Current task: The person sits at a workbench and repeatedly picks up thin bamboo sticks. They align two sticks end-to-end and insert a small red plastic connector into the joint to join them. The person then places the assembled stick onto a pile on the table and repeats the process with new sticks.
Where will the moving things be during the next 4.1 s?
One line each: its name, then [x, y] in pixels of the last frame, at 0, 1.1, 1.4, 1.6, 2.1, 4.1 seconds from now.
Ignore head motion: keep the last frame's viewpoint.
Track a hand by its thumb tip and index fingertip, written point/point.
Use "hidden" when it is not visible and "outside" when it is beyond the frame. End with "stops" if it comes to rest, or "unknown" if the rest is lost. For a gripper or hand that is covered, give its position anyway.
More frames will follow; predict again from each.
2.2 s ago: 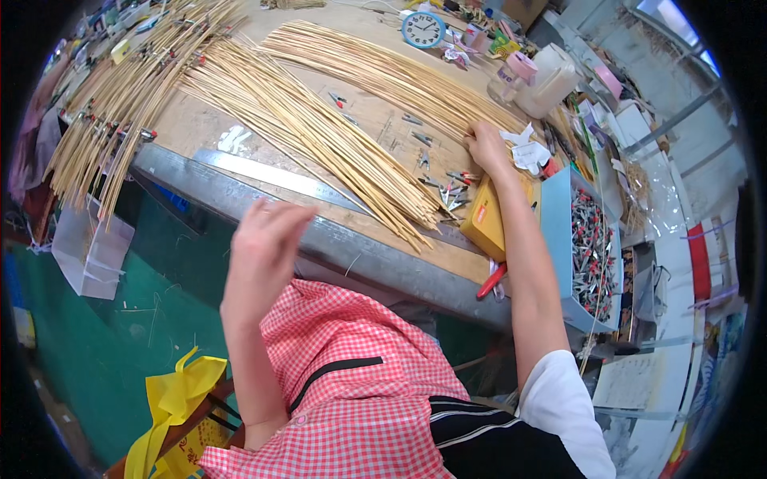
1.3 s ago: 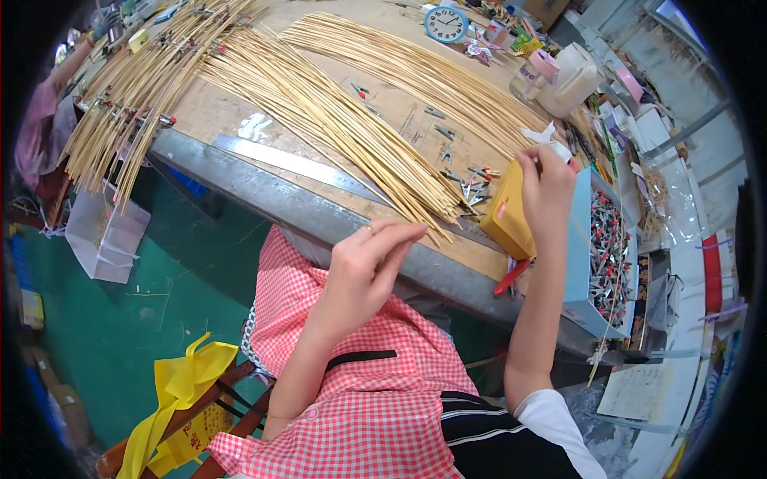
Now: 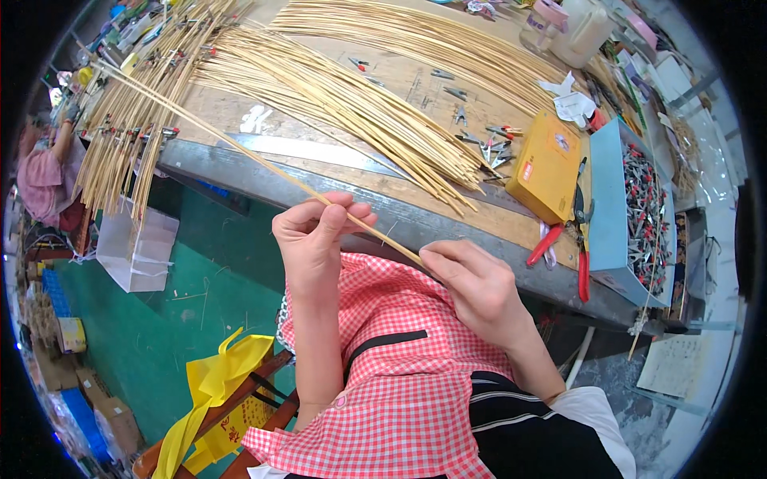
bunch of thin bamboo sticks: [258, 158] [295, 172] [291, 170] [295, 172] [292, 182] [569, 143]
left hand: [337, 204]/[348, 200] [363, 212]/[369, 212] [358, 208]/[365, 205] [358, 204]/[367, 201] [337, 203]/[351, 199] [445, 226]/[453, 210]
right hand: [443, 274]/[434, 253] [474, 225]/[484, 221] [509, 221]/[510, 216] [513, 246]/[516, 239] [479, 268]/[479, 260] [492, 190]/[502, 188]

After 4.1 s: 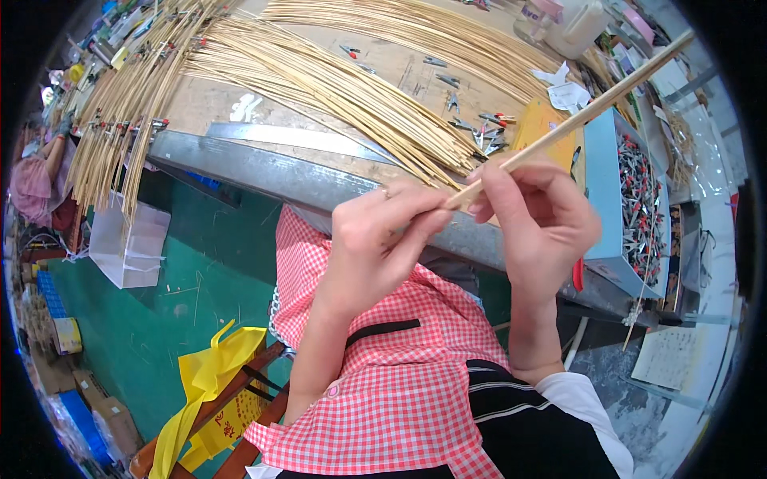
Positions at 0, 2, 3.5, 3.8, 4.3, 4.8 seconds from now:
bunch of thin bamboo sticks: [563, 128] [533, 116] [491, 203] [493, 205] [505, 214] [492, 153]
small metal alligator clip: hidden [467, 192] hidden hidden [293, 287] [285, 291]
left hand: [437, 212]/[445, 195] [420, 216]/[432, 211] [407, 237]/[409, 223] [411, 239]/[414, 222] [425, 243]/[433, 243] [391, 218]/[397, 217]
right hand: [485, 174]/[495, 172] [475, 198]/[461, 177] [496, 208]/[492, 191] [510, 199]/[501, 191] [475, 212]/[463, 206] [461, 111]/[462, 109]

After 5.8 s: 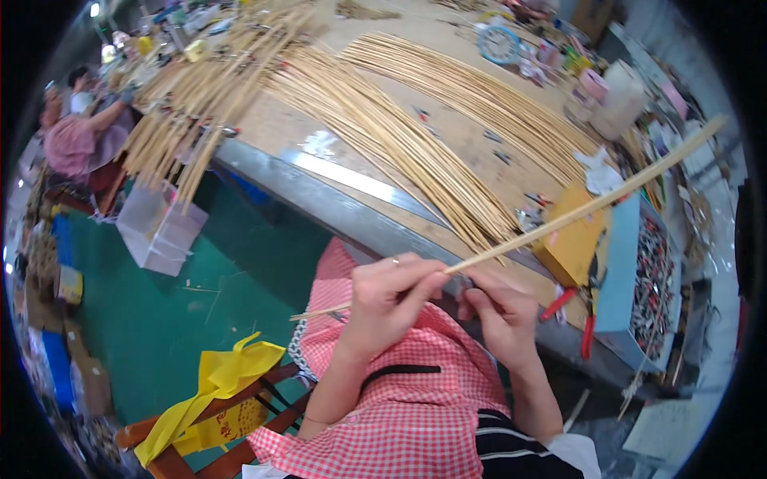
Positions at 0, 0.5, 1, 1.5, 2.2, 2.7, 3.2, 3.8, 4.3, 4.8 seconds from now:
bunch of thin bamboo sticks: [515, 243] [519, 256] [511, 281] [523, 295] [512, 315] [478, 286] [478, 267] [476, 272] [471, 288] [491, 267]
small metal alligator clip: [337, 316] [343, 314] hidden hidden hidden hidden hidden hidden hidden [320, 269]
black-tipped metal alligator clip: [465, 281] [471, 284] [459, 305] hidden hidden hidden hidden hidden hidden [504, 286]
red-tipped metal alligator clip: hidden hidden hidden hidden hidden hidden [489, 278] [481, 281] [487, 298] [637, 289]
left hand: [436, 273]/[442, 268] [450, 278]/[454, 273] [429, 263]/[439, 258] [467, 306]/[472, 292] [468, 318]/[473, 312] [456, 291]/[457, 285] [451, 274]/[454, 275] [454, 280]/[457, 274] [459, 293]/[463, 288] [341, 239]/[346, 216]
right hand: [470, 293]/[461, 272] [473, 296]/[469, 280] [527, 280]/[519, 271] [450, 310]/[449, 305] [504, 321]/[502, 309] [532, 214]/[527, 208] [501, 283]/[481, 260] [483, 289]/[473, 270] [501, 292]/[504, 269] [659, 270]/[648, 264]

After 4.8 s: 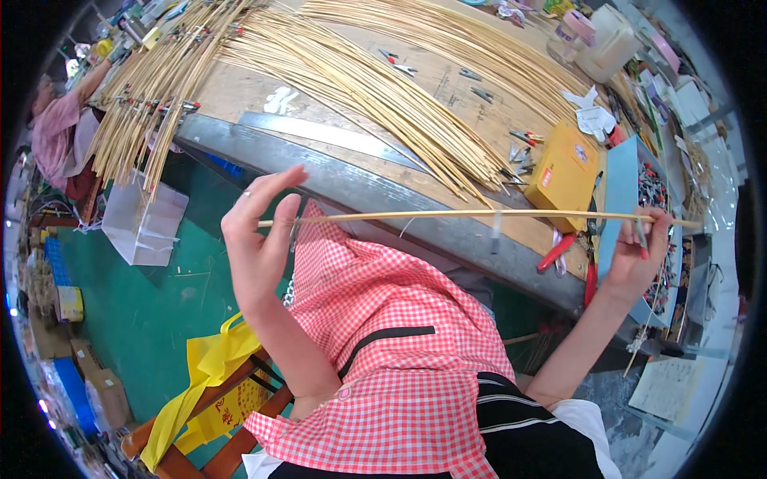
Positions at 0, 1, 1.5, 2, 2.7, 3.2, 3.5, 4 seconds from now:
bunch of thin bamboo sticks: [479, 213] [163, 79] [177, 64] hidden hidden hidden hidden hidden
bunch of thin bamboo sticks: hidden hidden hidden hidden [479, 39] [476, 43] [288, 117] [295, 155]
left hand: [303, 198]/[306, 172] [133, 159]/[132, 154] [146, 145]/[142, 134] [333, 172]/[345, 159] [397, 195]/[415, 183] [411, 203]/[431, 180] [383, 189]/[384, 161] [356, 185]/[371, 189]
right hand: [665, 217]/[652, 210] [640, 198]/[629, 178] [585, 162]/[574, 154] [539, 106]/[536, 106] [562, 95]/[559, 94] [585, 152]/[584, 152] [470, 254]/[460, 253] [465, 249]/[461, 238]

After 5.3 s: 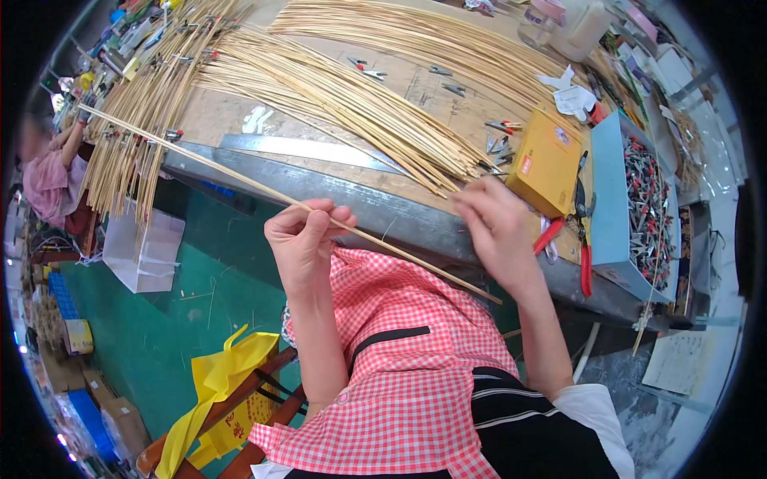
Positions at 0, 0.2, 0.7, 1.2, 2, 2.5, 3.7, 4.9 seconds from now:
bunch of thin bamboo sticks: [288, 200] [290, 196] [279, 195] [277, 189] [286, 190] [271, 191] [546, 111] [428, 96]
single thin bamboo stick: hidden hidden hidden [353, 134] [412, 174] stops
left hand: [319, 209]/[326, 205] [323, 209]/[330, 204] [317, 207]/[323, 201] [317, 201]/[325, 197] [327, 202]/[335, 198] [310, 202]/[321, 193] [453, 225]/[460, 198] [373, 194]/[381, 187]
right hand: [459, 213]/[458, 204] [440, 190]/[439, 185] [409, 161]/[409, 158] [498, 200]/[503, 197] [511, 212]/[512, 206] [477, 269]/[469, 254] [468, 206]/[470, 184] [512, 149]/[512, 144]

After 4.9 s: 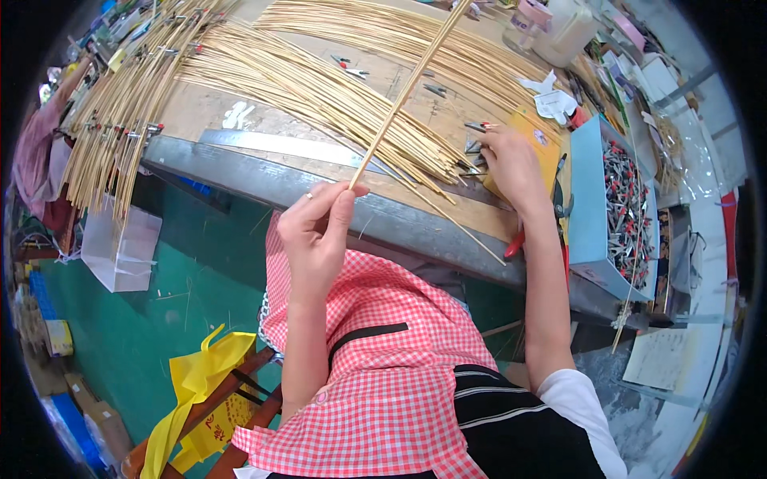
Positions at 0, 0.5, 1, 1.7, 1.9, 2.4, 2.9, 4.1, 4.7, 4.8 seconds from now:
bunch of thin bamboo sticks: [405, 96] [429, 95] [438, 98] [445, 108] [457, 110] [508, 117] [525, 122] [474, 205] [495, 225] [496, 231]
small metal alligator clip: hidden hidden hidden [404, 245] [405, 237] [455, 198] [449, 201] hidden hidden [301, 290]
left hand: [348, 193]/[356, 186] [369, 199]/[378, 200] [374, 203]/[383, 202] [377, 202]/[385, 201] [383, 207]/[391, 205] [402, 216]/[408, 216] [407, 220]/[415, 219] [390, 245]/[392, 229] [411, 250]/[413, 235] [416, 255]/[420, 245]
right hand: [487, 149]/[487, 144] [485, 154]/[481, 147] [491, 132]/[488, 130] [409, 253]/[416, 234] [415, 246]/[418, 231] [462, 206]/[446, 185] [462, 204]/[442, 190] [418, 242]/[411, 217] [471, 228]/[467, 221] [458, 241]/[455, 232]

